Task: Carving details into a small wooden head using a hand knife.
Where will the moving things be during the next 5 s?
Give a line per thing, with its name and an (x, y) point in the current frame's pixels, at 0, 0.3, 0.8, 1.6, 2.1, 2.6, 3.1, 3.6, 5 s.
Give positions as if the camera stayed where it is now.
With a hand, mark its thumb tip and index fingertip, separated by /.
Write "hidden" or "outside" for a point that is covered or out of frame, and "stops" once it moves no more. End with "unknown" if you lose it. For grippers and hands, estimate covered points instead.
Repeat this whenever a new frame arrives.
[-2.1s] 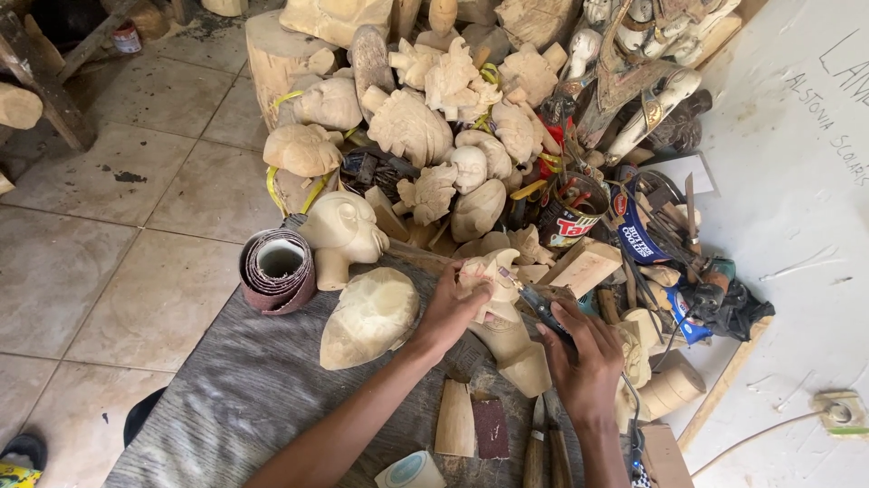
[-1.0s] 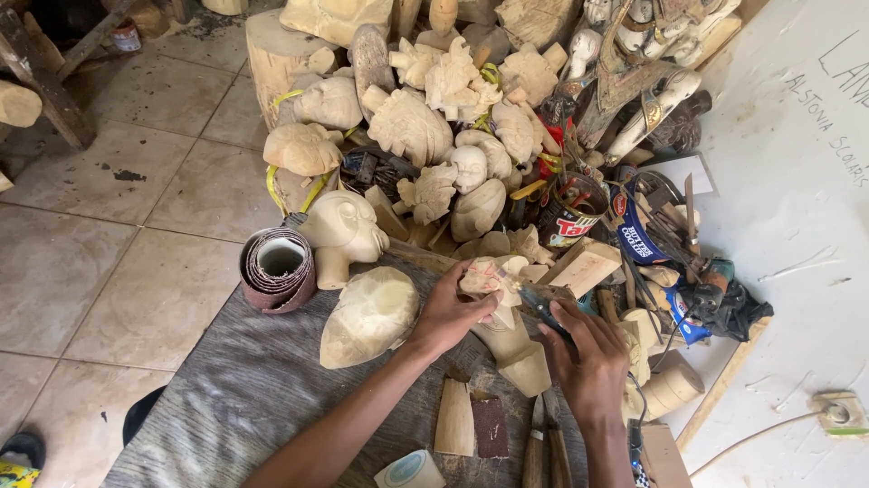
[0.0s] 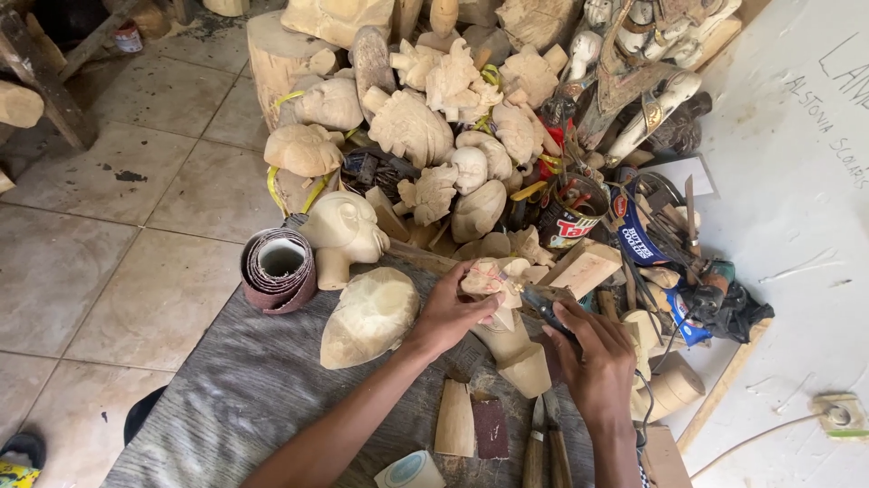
black rotary carving tool: (549, 316) (546, 313) (552, 309) (547, 314) (531, 315) (533, 317) (537, 321) (534, 318) (528, 322)
left hand: (500, 300)/(495, 268) (499, 299)/(494, 268) (498, 298)/(476, 250) (497, 324)/(475, 256) (500, 324)/(479, 261) (502, 323)/(478, 264) (503, 323)/(480, 265) (503, 322)/(479, 266) (497, 322)/(473, 262)
right hand: (546, 330)/(556, 308) (544, 331)/(553, 310) (552, 327)/(563, 305) (545, 327)/(554, 307) (532, 330)/(541, 309) (533, 336)/(540, 314) (536, 337)/(542, 315) (532, 336)/(539, 314) (519, 336)/(527, 312)

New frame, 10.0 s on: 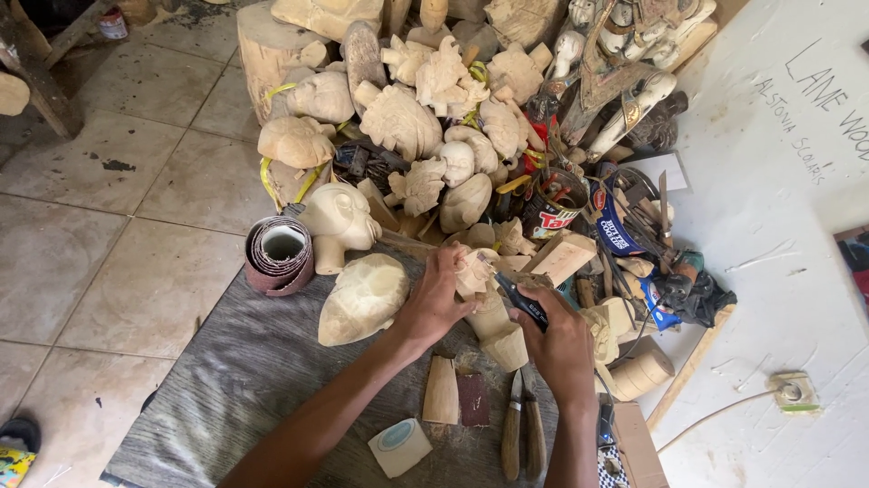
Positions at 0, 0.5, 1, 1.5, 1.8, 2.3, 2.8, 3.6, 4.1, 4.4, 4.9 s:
black rotary carving tool: (524, 302) (523, 307) (524, 309) (527, 314) (529, 316) (532, 317) (505, 299) (521, 295) stops
right hand: (511, 313)/(521, 290) (514, 319)/(520, 292) (515, 320)/(519, 293) (520, 327)/(518, 302) (530, 336)/(519, 307) (525, 334)/(523, 309) (497, 313)/(501, 291) (513, 307)/(521, 292) (503, 310)/(512, 295) (504, 312)/(510, 302) (507, 311)/(518, 296)

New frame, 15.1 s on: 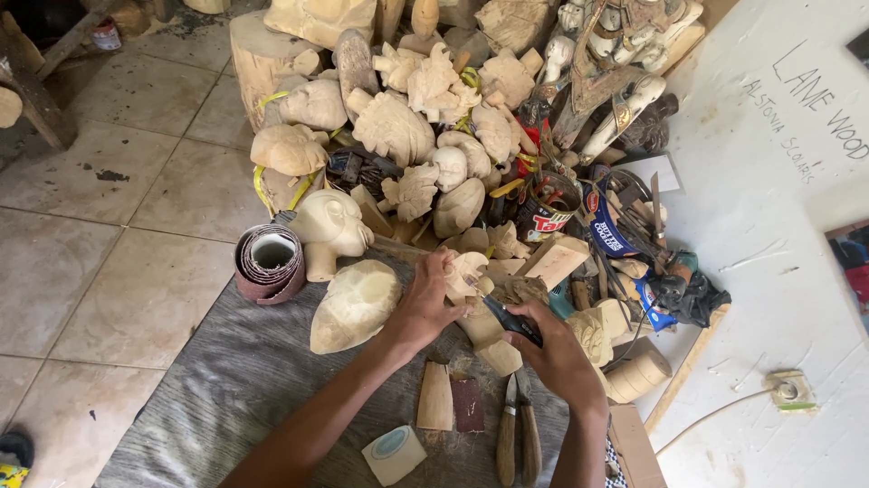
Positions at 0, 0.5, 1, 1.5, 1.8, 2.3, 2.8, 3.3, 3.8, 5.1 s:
black rotary carving tool: (512, 320) (509, 317) (496, 323) (502, 325) (493, 320) (494, 322) (499, 326) (505, 327) (505, 328) (491, 320)
right hand: (503, 334)/(506, 313) (497, 332)/(500, 309) (485, 339)/(484, 316) (495, 342)/(493, 318) (482, 335)/(482, 312) (484, 334)/(486, 313) (489, 340)/(491, 316) (496, 344)/(497, 323) (498, 344)/(498, 322) (483, 334)/(483, 311)

